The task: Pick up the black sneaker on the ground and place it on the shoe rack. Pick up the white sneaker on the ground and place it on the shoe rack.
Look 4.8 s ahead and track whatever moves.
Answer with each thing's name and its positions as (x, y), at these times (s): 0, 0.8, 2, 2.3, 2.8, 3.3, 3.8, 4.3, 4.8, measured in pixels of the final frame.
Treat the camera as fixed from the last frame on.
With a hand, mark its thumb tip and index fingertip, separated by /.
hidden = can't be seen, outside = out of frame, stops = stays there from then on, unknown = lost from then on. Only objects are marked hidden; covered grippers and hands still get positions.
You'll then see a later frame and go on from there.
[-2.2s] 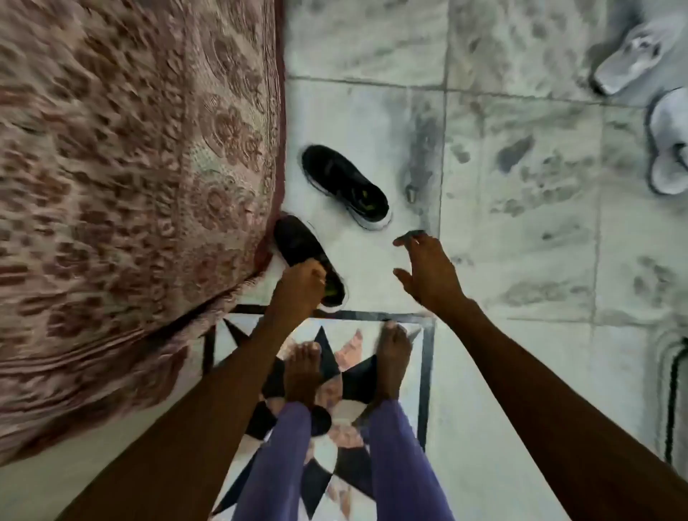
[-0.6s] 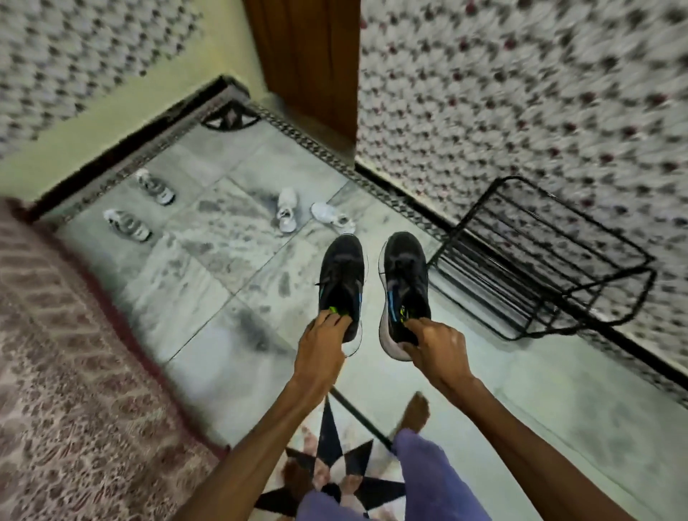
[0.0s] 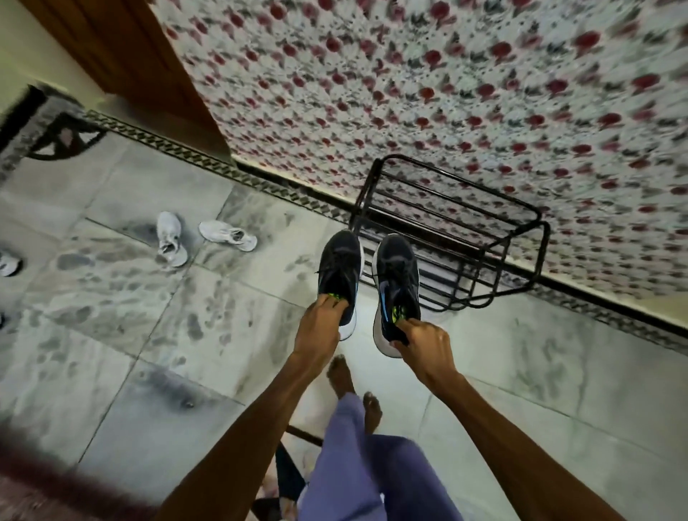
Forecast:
black sneaker: (340, 279) (380, 217) stops
black sneaker: (396, 290) (409, 233) stops
white sneaker: (170, 237) (170, 237) (170, 237) (170, 237) (167, 234) (167, 237) (195, 200) (401, 195) (463, 231)
white sneaker: (228, 235) (228, 235) (228, 235) (228, 235) (226, 233) (207, 226) (235, 184) (455, 201) (499, 243)
left hand: (329, 328)/(344, 305) (367, 248)/(378, 238) (181, 238)/(186, 233) (149, 248)/(155, 242) (170, 261)/(167, 246) (171, 253)/(174, 246) (188, 238)/(197, 223) (393, 243)/(403, 233) (447, 270)/(457, 258)
right hand: (397, 345)/(400, 335) (397, 256)/(400, 256) (227, 220)/(224, 218) (205, 225)/(203, 223) (249, 243)/(237, 236) (213, 240)/(214, 234) (236, 228)/(238, 213) (440, 257)/(448, 251) (480, 285)/(485, 280)

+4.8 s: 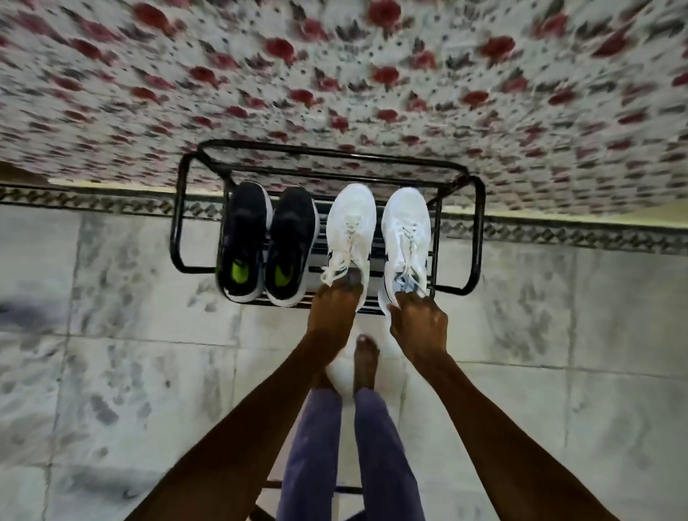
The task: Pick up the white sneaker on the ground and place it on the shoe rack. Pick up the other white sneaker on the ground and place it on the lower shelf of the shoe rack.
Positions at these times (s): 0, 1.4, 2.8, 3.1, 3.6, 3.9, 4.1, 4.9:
white sneaker: (349, 241) (366, 239) stops
left hand: (341, 308)/(353, 283) outside outside outside outside outside outside unknown
right hand: (395, 316)/(400, 306) (42, 483)/(49, 453) outside outside outside outside outside unknown

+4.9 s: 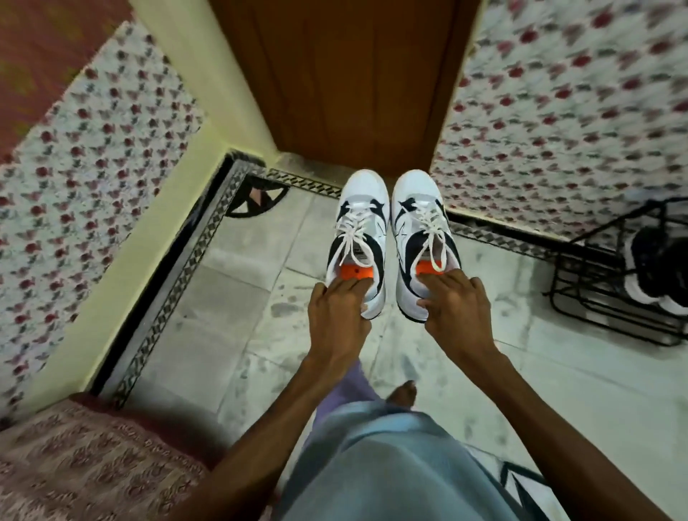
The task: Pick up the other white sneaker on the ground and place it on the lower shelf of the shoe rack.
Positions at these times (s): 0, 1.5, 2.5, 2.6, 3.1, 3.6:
white and black sneaker with orange insole: (359, 241) outside (607, 313) (607, 304) (601, 303) (602, 302)
white and black sneaker with orange insole: (424, 242) outside (657, 320) (652, 311) (649, 303) (624, 311)
left hand: (356, 321)/(370, 294) outside (636, 347)/(642, 336) (637, 331)/(643, 324) (635, 312)/(633, 309) (631, 312)/(633, 305)
right hand: (431, 309)/(422, 283) outside (669, 349)/(669, 340) (663, 339)/(665, 329) (662, 335)/(659, 315) (655, 328)/(651, 314)

